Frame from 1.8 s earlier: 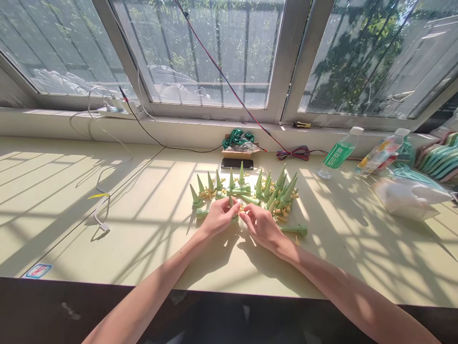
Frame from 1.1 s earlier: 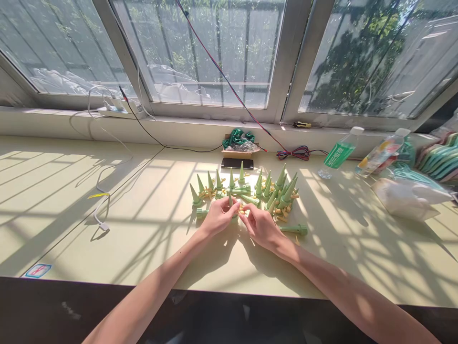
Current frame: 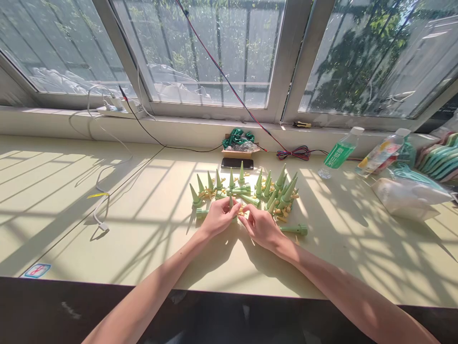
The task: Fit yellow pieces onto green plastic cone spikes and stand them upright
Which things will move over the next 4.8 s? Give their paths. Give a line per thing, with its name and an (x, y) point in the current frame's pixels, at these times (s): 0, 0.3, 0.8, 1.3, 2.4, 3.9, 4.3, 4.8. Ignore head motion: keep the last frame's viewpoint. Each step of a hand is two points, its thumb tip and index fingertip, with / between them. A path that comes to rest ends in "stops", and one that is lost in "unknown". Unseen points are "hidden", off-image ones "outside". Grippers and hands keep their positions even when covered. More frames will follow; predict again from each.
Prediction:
right hand: (241, 217)/(241, 216) (242, 215)/(245, 224) (243, 216)/(244, 223) (242, 217)/(244, 223) (242, 217)/(245, 225) (242, 217)/(244, 223) (243, 219)/(241, 219) (244, 216)/(240, 222)

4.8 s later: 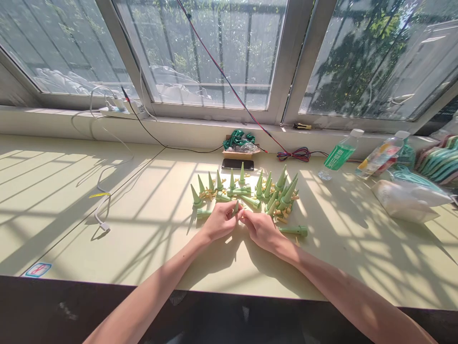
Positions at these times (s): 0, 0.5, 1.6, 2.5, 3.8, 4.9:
green plastic cone spike: (236, 209) (233, 208) (218, 199) hidden hidden (213, 200)
green plastic cone spike: hidden hidden (233, 202) (233, 202) (238, 198) (234, 211)
small yellow plastic piece: (240, 215) (240, 214) (224, 213) hidden hidden hidden
left hand: (244, 212)/(242, 217) (242, 206)/(240, 212) (228, 197)/(225, 201) (224, 197)/(227, 194) (235, 194)/(243, 194) (237, 212)/(235, 217)
right hand: (244, 217)/(240, 223) (243, 215)/(246, 224) (237, 225)/(245, 233) (238, 224)/(242, 232) (239, 224)/(241, 232) (245, 215)/(244, 218)

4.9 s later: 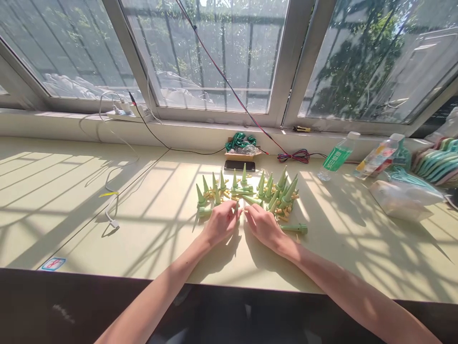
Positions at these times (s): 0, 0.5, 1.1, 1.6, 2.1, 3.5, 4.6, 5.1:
small yellow plastic piece: hidden hidden hidden (237, 194) (244, 212) stops
left hand: (240, 210)/(238, 215) (239, 220)/(233, 223) (240, 221)/(234, 224) (240, 215)/(235, 219) (237, 203)/(227, 215) (242, 211)/(240, 216) (243, 209)/(241, 214) (244, 215)/(243, 219)
right hand: (247, 214)/(246, 216) (242, 202)/(238, 207) (238, 201)/(239, 207) (246, 203)/(239, 202) (250, 214)/(242, 213) (249, 214)/(243, 214) (247, 213)/(247, 219) (248, 213)/(253, 225)

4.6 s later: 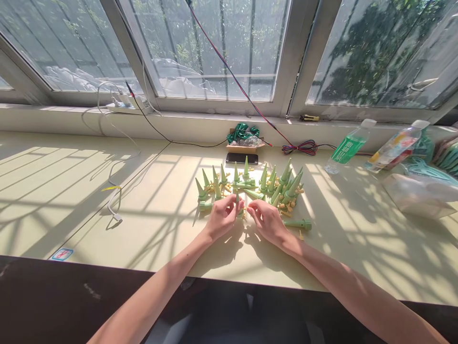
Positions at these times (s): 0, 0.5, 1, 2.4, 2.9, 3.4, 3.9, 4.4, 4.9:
right hand: (249, 208)/(249, 213) (250, 207)/(255, 220) (247, 209)/(243, 206) (245, 213)/(244, 213) (248, 209)/(260, 223) (246, 211)/(242, 202) (247, 210)/(244, 212) (248, 209)/(251, 220) (247, 212)/(242, 208)

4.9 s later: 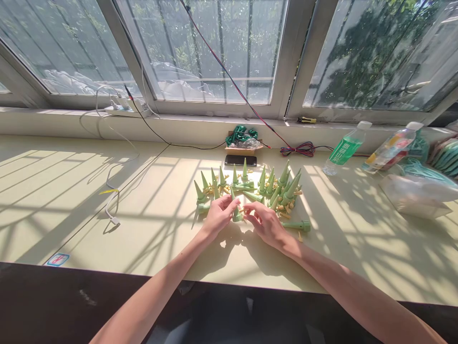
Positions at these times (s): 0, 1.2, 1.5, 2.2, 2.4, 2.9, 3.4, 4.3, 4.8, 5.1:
left hand: (241, 199)/(236, 209) (242, 199)/(240, 208) (243, 201)/(239, 211) (245, 207)/(242, 214) (244, 205)/(242, 213) (241, 198)/(240, 206) (243, 199)/(242, 208) (243, 199)/(239, 209) (243, 201)/(241, 210) (244, 205)/(244, 209)
right hand: (246, 214)/(241, 210) (246, 214)/(240, 207) (246, 215)/(242, 212) (247, 215)/(253, 227) (247, 214)/(252, 225) (246, 216)/(241, 210) (246, 216)/(244, 214) (246, 215)/(239, 205) (248, 215)/(241, 212) (247, 215)/(249, 222)

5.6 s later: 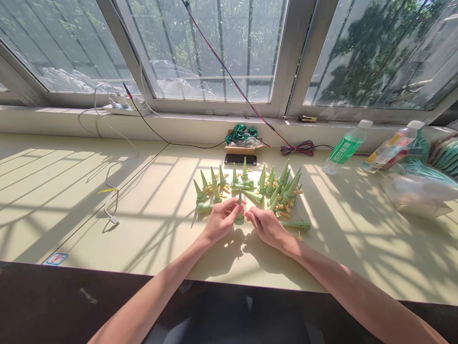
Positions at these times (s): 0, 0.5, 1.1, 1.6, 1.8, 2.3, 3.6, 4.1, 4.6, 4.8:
left hand: (245, 206)/(246, 209) (241, 197)/(237, 207) (247, 210)/(247, 213) (244, 203)/(242, 210) (242, 201)/(238, 211) (244, 208)/(244, 211) (244, 208)/(239, 215) (246, 208)/(247, 212) (246, 208)/(249, 209) (245, 207)/(249, 207)
right hand: (247, 212)/(252, 224) (246, 214)/(242, 209) (249, 210)/(258, 224) (246, 212)/(244, 208) (247, 213)/(241, 209) (247, 214)/(251, 224) (246, 212)/(255, 225) (246, 213)/(259, 224) (247, 210)/(258, 224) (243, 218)/(254, 224)

